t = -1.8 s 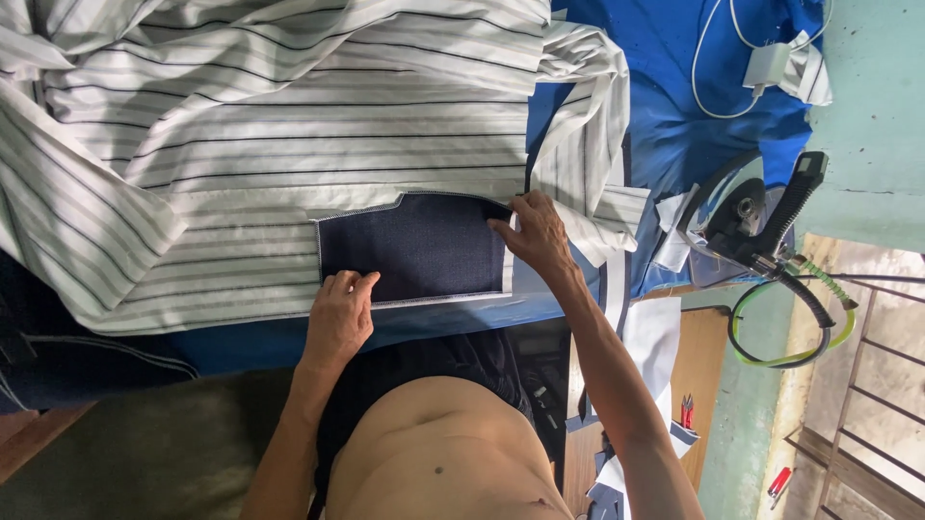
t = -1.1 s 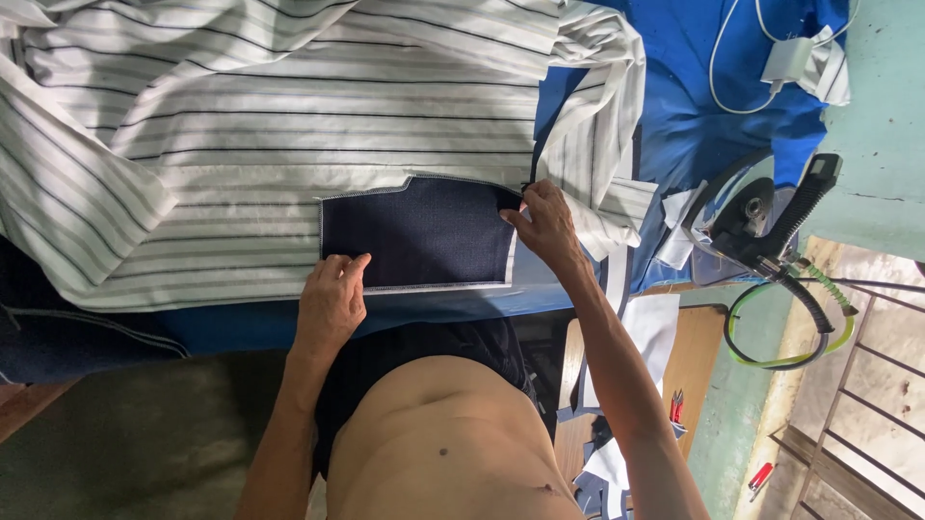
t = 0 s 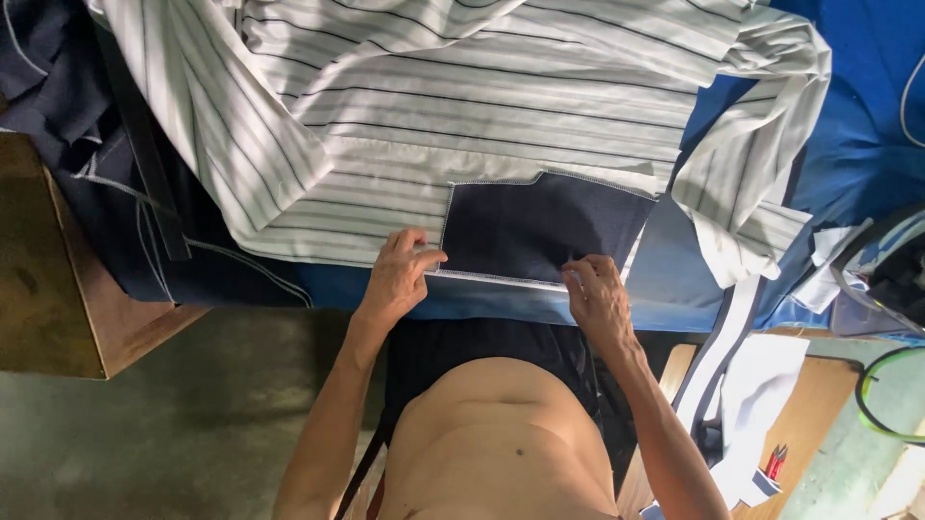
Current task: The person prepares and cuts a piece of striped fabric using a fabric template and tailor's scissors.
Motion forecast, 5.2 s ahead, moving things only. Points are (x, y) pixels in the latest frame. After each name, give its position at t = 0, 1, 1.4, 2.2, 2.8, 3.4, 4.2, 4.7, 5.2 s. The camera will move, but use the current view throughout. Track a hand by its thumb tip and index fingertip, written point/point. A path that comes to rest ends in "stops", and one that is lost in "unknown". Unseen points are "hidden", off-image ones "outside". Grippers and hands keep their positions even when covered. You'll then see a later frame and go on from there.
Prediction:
white striped shirt fabric: (455, 87) (455, 87) (455, 87) (455, 87) (450, 60) (449, 84) stops
tailor's scissors: hidden hidden hidden hidden hidden hidden (270, 309) (379, 363) (414, 346)
left hand: (414, 266)/(446, 262) (426, 248)/(441, 252) (429, 252)/(445, 251) (217, 234)/(212, 217) (333, 207)/(330, 181) (254, 183)/(225, 150) (289, 314)/(299, 344) (369, 404)/(359, 423) (410, 386)/(407, 400)
right hand: (566, 275)/(564, 268) (559, 234)/(595, 212) (556, 236)/(592, 213) (464, 261)/(460, 252) (430, 271)/(439, 248) (467, 276)/(473, 268) (470, 284)/(472, 273) (449, 301)/(438, 308) (450, 290)/(436, 286)

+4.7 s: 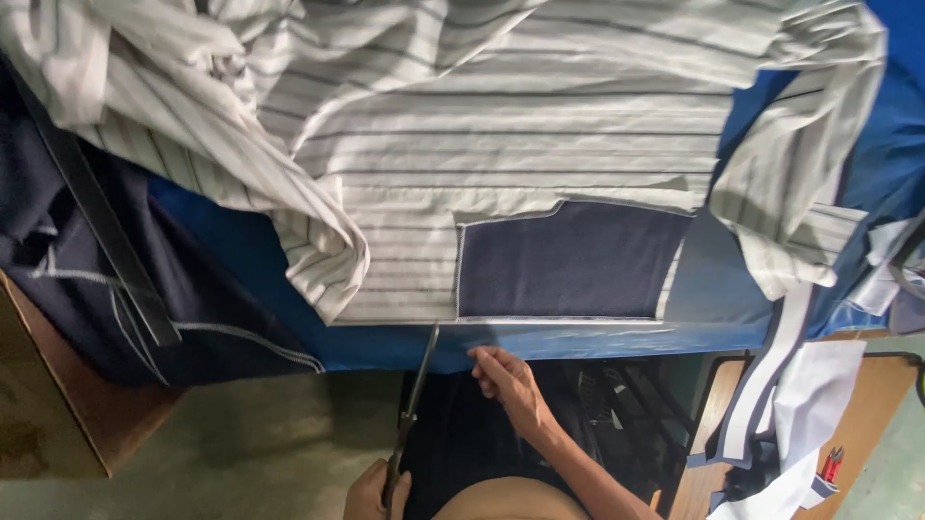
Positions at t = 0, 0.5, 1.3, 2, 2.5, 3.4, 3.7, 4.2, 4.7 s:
navy fabric template: (567, 264) (567, 264) (560, 261) (563, 260) (564, 259) (572, 255) (575, 254) (582, 255) (585, 255)
tailor's scissors: (409, 419) (444, 393) (446, 388) (444, 376) (442, 364) (442, 355) (440, 355) (381, 327) (353, 305)
left hand: (405, 469)/(397, 492) (446, 440)/(445, 456) (453, 435)/(452, 441) (450, 418)/(449, 435) (450, 406)/(445, 431) (451, 382)/(445, 407) (451, 382)/(446, 407) (365, 374)/(344, 398) (319, 346)/(281, 360)
right hand: (483, 353)/(469, 359) (481, 337)/(463, 333) (471, 331)/(467, 339) (469, 332)/(467, 343) (470, 332)/(467, 344) (473, 330)/(466, 339) (474, 330)/(468, 342) (476, 327)/(474, 349) (476, 333)/(470, 350)

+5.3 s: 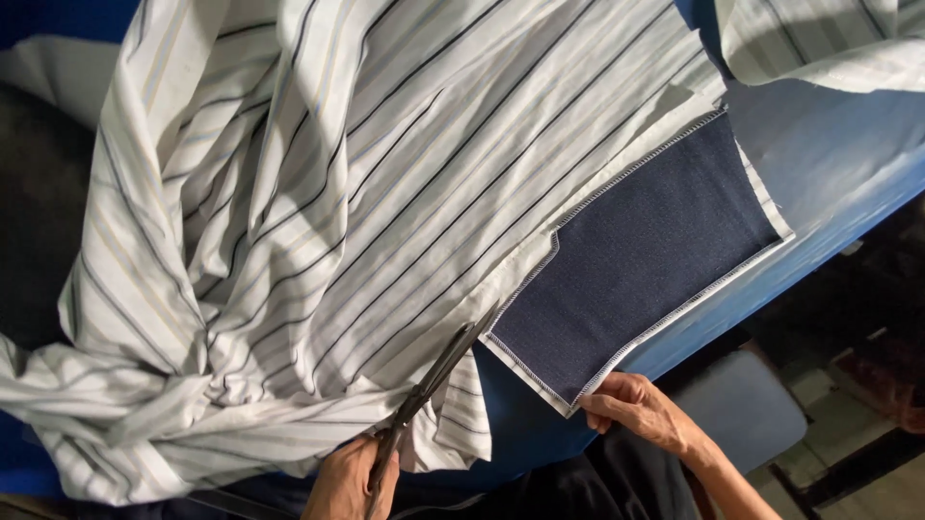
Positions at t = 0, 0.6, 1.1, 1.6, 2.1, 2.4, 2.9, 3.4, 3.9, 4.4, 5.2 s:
tailor's scissors: (416, 399) (408, 394) (411, 390) (424, 377) (436, 366) (434, 372) (437, 371) (442, 387) (545, 378) (541, 391) (432, 331)
left hand: (395, 456)/(396, 455) (388, 434)/(387, 431) (394, 435)/(393, 421) (416, 411)/(408, 412) (425, 401)/(422, 411) (417, 401)/(417, 417) (425, 404)/(428, 406) (438, 431)/(426, 429) (565, 417)/(570, 450) (555, 432)/(564, 469) (415, 371)/(400, 373)
right hand: (582, 398)/(586, 418) (579, 398)/(571, 410) (581, 397)/(570, 409) (586, 405)/(581, 422) (616, 266)/(622, 233) (600, 219)/(580, 193) (602, 205)/(593, 212) (603, 223)/(605, 222) (594, 227)/(592, 218) (591, 230)/(590, 215) (604, 275)/(610, 246)

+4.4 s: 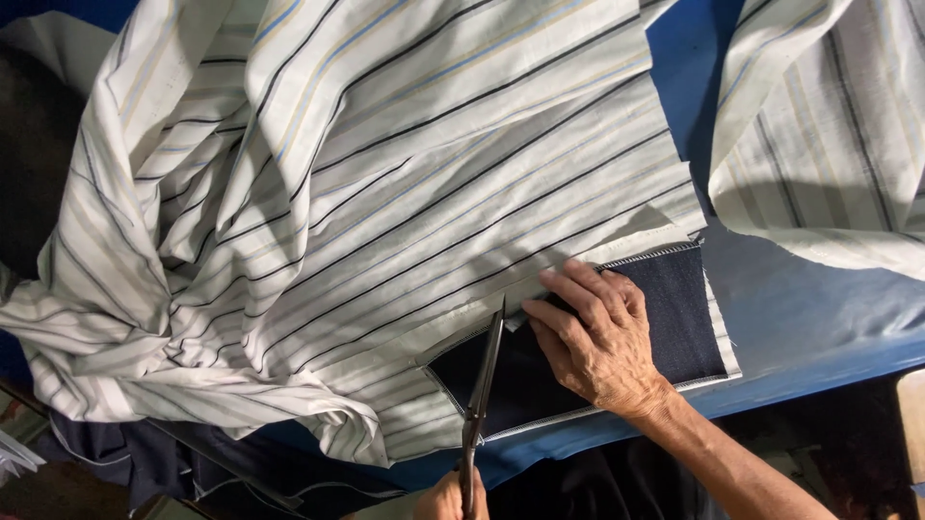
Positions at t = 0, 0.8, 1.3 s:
tailor's scissors: (473, 422) (378, 346) (386, 346)
left hand: (471, 464)/(467, 500) (349, 381)/(336, 378) (357, 372)/(349, 381)
right hand: (534, 314)/(531, 305) (533, 360)/(542, 340) (673, 374)/(718, 370)

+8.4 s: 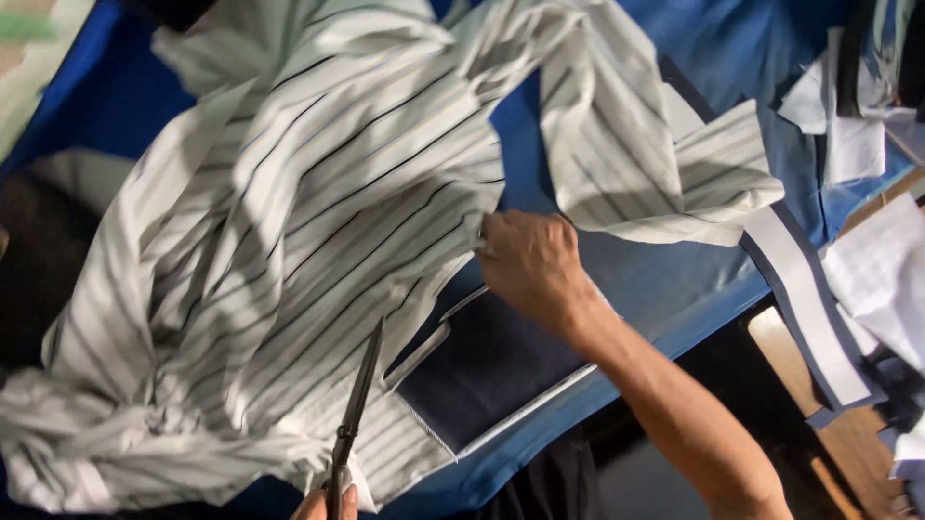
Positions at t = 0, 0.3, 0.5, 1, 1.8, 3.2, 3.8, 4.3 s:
white striped shirt fabric: (296, 260) (231, 328) (351, 383) stops
tailor's scissors: hidden (336, 482) (349, 496) (498, 470) (666, 446) (690, 408) (690, 411) (680, 402)
right hand: (473, 250)/(492, 233) (393, 251)/(341, 198) (432, 337)/(439, 316) (531, 300)/(521, 272) (661, 355)/(645, 354) (635, 344)/(633, 353) stops

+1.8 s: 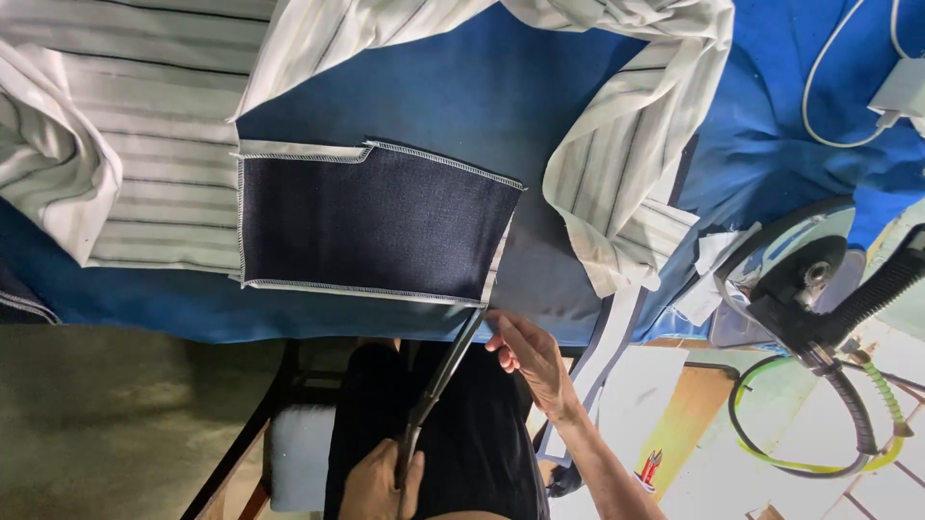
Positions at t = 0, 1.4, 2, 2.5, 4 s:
navy fabric template: (373, 225) (368, 224) (363, 224) (361, 227) (355, 236)
tailor's scissors: (426, 402) (462, 389) (457, 392) (457, 381) (459, 357)
left hand: (419, 454)/(418, 449) (462, 433)/(458, 463) (456, 432)/(450, 461) (453, 423)/(444, 456) (455, 400)/(442, 432)
right hand: (506, 323)/(487, 318) (490, 305)/(479, 312) stops

